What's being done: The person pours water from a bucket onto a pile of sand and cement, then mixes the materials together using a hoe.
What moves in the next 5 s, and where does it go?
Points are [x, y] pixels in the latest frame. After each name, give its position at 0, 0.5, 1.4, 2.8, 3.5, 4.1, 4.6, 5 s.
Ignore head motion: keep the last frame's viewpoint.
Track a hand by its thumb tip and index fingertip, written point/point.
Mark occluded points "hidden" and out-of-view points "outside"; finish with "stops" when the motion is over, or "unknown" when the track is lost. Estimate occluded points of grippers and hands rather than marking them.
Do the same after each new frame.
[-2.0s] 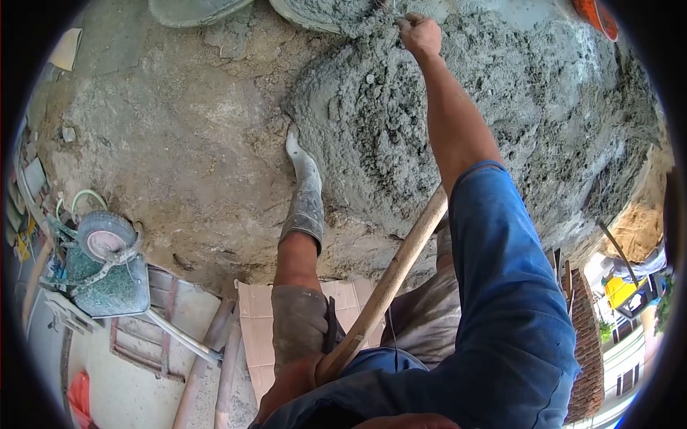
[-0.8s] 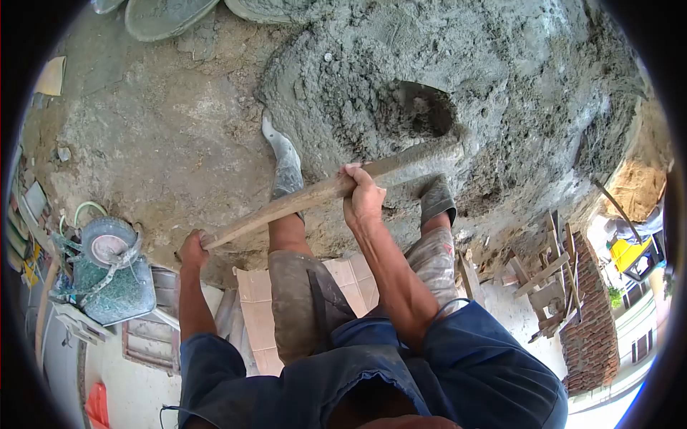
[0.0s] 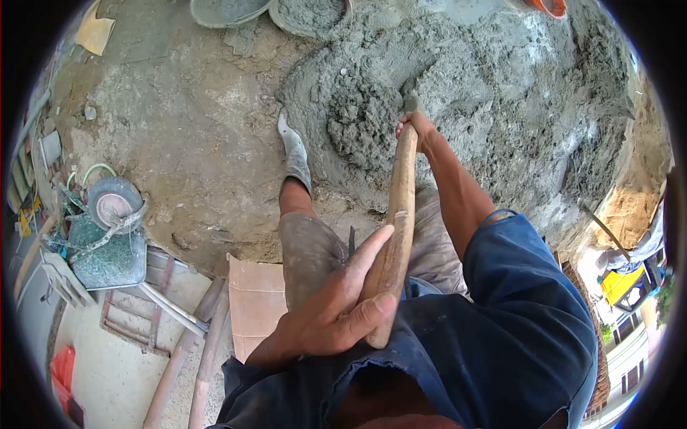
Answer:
wooden-handled hoe: [404, 182] [248, 131] [264, 110] [182, 113] [351, 155] [447, 163] [407, 202] [459, 83]
right hand: [400, 116]/[401, 119] [348, 20]/[350, 25] [249, 70]/[253, 63] [164, 93]/[169, 89] [372, 104]/[372, 109] [457, 131]/[457, 134] [400, 143]/[401, 148] [433, 43]/[434, 47]

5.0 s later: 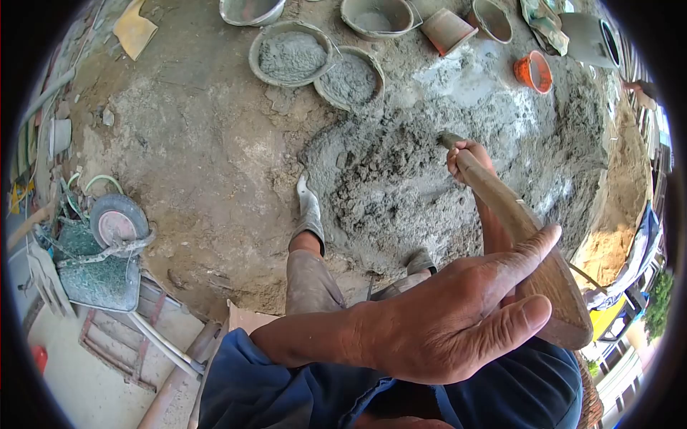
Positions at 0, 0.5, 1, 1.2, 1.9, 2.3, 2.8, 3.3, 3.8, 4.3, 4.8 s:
wooden-handled hoe: [488, 191] [385, 100] [445, 172] [423, 206] [478, 206] [485, 133] [415, 108] [381, 218] [372, 226] [392, 258] [350, 276]
left hand: [546, 305]/[536, 234] [345, 221]/[338, 198] [384, 273]/[380, 258] [381, 301]/[372, 287] [542, 268]/[511, 227] [425, 368]/[435, 231] [353, 223]/[349, 208] [348, 315]/[341, 297] [333, 325]/[325, 306] [343, 360]/[340, 349] [341, 353]/[331, 337]
right hand: [456, 140]/[457, 144] [396, 47]/[398, 48] [453, 125]/[452, 128] [432, 165]/[433, 166] [443, 162]/[442, 166] [473, 48]/[472, 51] [419, 73]/[421, 73] [385, 179]/[386, 180] [378, 186]/[379, 189] [395, 225]/[396, 228] [350, 236]/[350, 238]

